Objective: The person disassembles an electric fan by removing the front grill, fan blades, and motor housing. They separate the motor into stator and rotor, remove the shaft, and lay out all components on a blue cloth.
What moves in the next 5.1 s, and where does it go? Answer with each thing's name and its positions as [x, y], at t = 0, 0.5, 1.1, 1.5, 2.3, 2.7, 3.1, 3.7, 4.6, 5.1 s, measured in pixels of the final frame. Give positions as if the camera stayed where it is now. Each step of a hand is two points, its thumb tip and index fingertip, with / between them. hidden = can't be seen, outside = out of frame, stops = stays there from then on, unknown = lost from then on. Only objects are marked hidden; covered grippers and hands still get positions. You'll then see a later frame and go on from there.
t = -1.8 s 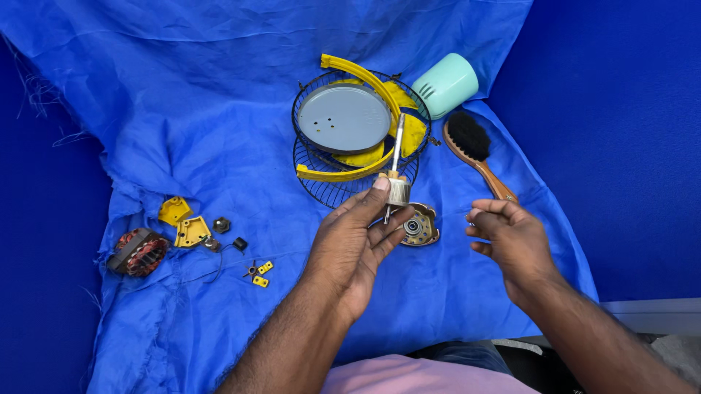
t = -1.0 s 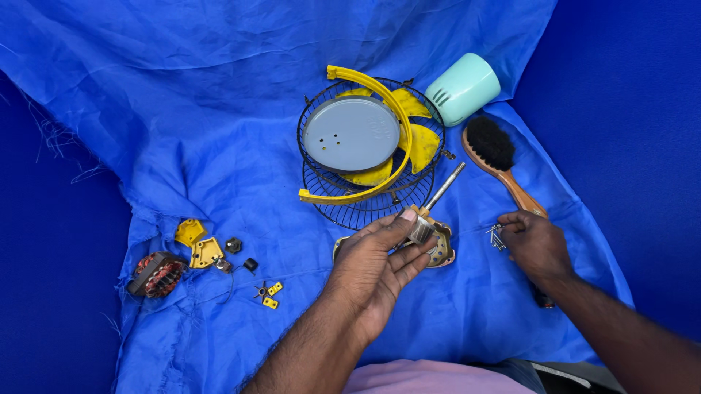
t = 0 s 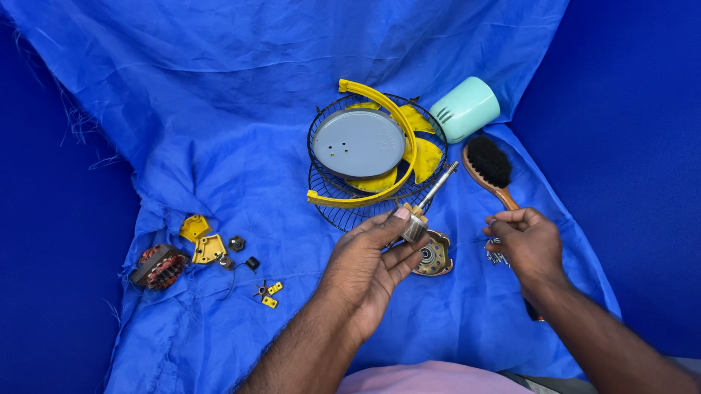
metal rotor with shaft: [411, 225] [360, 234] [322, 248] [325, 242] [316, 215] [310, 212] [313, 206] [320, 207] [326, 208] [329, 210]
tiny dark washer: hidden [439, 180] [407, 152] [410, 159] [432, 140] [427, 149] [433, 145] [425, 159] [426, 161] hidden
left hand: [402, 210]/[411, 218] [345, 221]/[360, 222] [306, 240]/[325, 235] [313, 237]/[333, 223] [327, 235]/[320, 189] [326, 235]/[316, 183] [335, 233]/[318, 173] [343, 236]/[326, 177] [344, 232]/[331, 182] [349, 233]/[335, 183]
right hand: [493, 218]/[495, 216] [445, 192]/[441, 192] [425, 162]/[424, 149] [426, 158]/[430, 131] [440, 150]/[416, 126] [437, 145]/[423, 146] [445, 149]/[423, 154] [438, 160]/[417, 161] [446, 170]/[418, 152] [433, 162]/[416, 172]

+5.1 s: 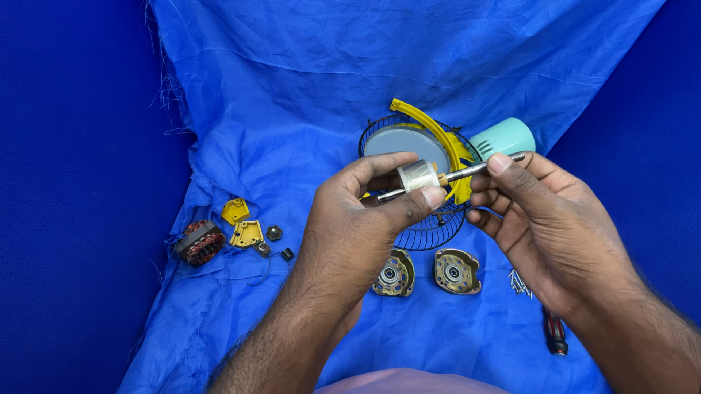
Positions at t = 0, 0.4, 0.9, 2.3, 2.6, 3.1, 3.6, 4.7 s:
left hand: [438, 193]/[422, 164] [435, 192]/[421, 166] [436, 189]/[423, 165] [446, 187]/[433, 166] [445, 186]/[433, 164] [444, 188]/[429, 164] [441, 191]/[429, 166] [432, 197]/[422, 179]
right hand: [501, 157]/[484, 165] [497, 159]/[482, 173] [498, 165]/[484, 169] [478, 155]/[473, 176] [487, 163]/[472, 169] [485, 173]/[468, 171] [475, 174]/[456, 170] [454, 179]/[442, 193]

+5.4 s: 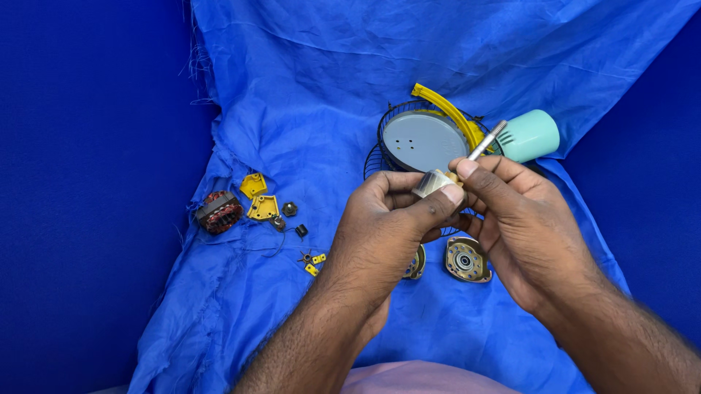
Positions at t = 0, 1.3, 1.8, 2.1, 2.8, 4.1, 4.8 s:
metal rotor with shaft: [436, 187] [324, 232] [295, 230] [287, 221] [258, 249] [317, 208] [458, 159]
small brown star-shaped plastic spacer: [306, 258] [306, 258] [306, 258] [306, 258] [306, 258] [383, 194] [505, 165]
left hand: [454, 189]/[436, 183] [327, 220]/[329, 224] [296, 215]/[297, 223] [284, 203]/[284, 215] [257, 236]/[258, 244] [315, 202]/[321, 202] [459, 154]/[457, 151]
right hand: [473, 163]/[455, 169] [402, 193]/[394, 189] [389, 189]/[383, 187] [405, 203]/[402, 198] [319, 249]/[319, 236] [391, 195]/[379, 193] [525, 169]/[505, 162]

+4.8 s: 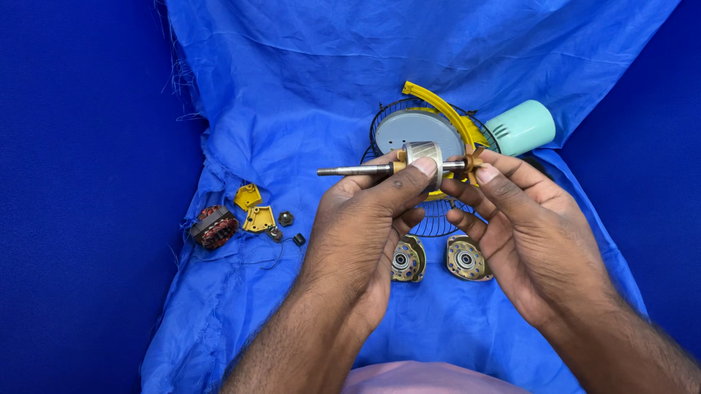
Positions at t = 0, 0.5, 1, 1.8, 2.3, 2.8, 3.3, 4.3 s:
metal rotor with shaft: [423, 164] [431, 165] [428, 167] [431, 174] [438, 179] [446, 183] [449, 189] [436, 247]
small brown star-shaped plastic spacer: [473, 165] [479, 166] [473, 171] [458, 178] [464, 182] [468, 187] [469, 196] hidden
left hand: [420, 160]/[423, 155] [433, 165]/[430, 153] [435, 174]/[425, 149] [434, 182]/[431, 159] [440, 190]/[430, 164] [448, 188]/[446, 173] [451, 197]/[444, 180] [437, 270]/[425, 206]
right hand: [490, 169]/[472, 162] [493, 175]/[481, 159] [487, 176]/[474, 164] [469, 184]/[458, 170] [481, 170]/[458, 188] [481, 188]/[464, 182] [476, 201]/[460, 192] [450, 244]/[443, 235]

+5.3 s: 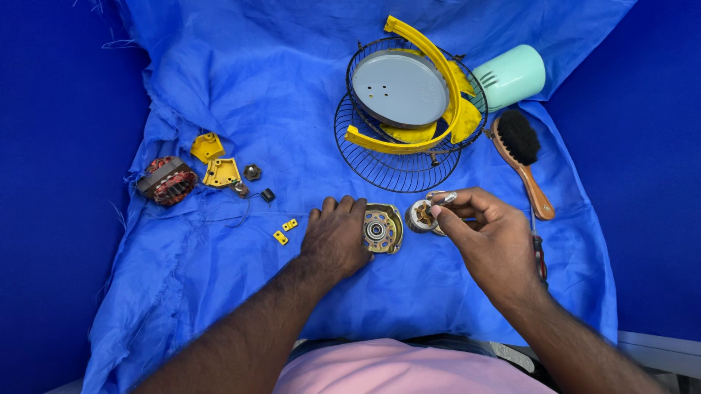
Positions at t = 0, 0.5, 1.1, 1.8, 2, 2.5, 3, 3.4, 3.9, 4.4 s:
metal rotor with shaft: [423, 216] [378, 223] [373, 222] [371, 222] [369, 224] [371, 223] [371, 227] [375, 195] outside hidden
metal motor end cover: [380, 229] [374, 226] [371, 226] [370, 226] [369, 226] [371, 227] [372, 229] [381, 207] [645, 24] hidden
left hand: [367, 256]/[360, 203] [363, 240]/[359, 204] [366, 238]/[370, 207] [369, 235]/[372, 207] [369, 234]/[371, 208] [368, 237]/[365, 205] [377, 245]/[364, 204] [386, 212]/[374, 186] outside/[524, 7] unknown
right hand: [436, 214]/[434, 204] [390, 219]/[390, 212] [384, 223]/[384, 213] [379, 226]/[380, 219] [378, 226]/[380, 219] [377, 227]/[382, 219] [385, 238]/[388, 222] [402, 207]/[395, 199] [579, 80]/outside unknown

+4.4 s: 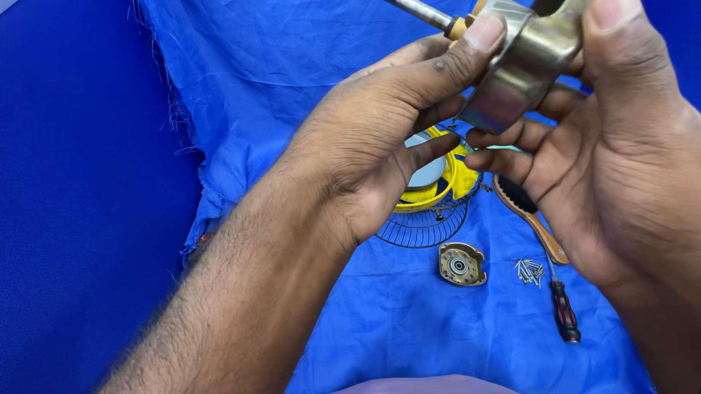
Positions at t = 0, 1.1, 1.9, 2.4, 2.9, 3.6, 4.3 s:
metal rotor with shaft: [498, 27] [407, 17] [416, 44] [438, 107] [422, 236] [400, 272] [395, 271]
metal motor end cover: [528, 60] [470, 38] [464, 51] [467, 113] [431, 246] [403, 275] [392, 274]
left hand: [488, 14]/[503, 37] [399, 15]/[433, 27] [407, 25]/[445, 53] [431, 101]/[447, 116] [433, 251]/[415, 225] [405, 283]/[396, 260] [375, 281]/[371, 253]
right hand: outside/[510, 24] [676, 49]/[554, 157] [652, 78]/[557, 201] [533, 130]/[496, 137] [447, 215]/[418, 230] [408, 272]/[401, 276] [421, 275]/[423, 269]

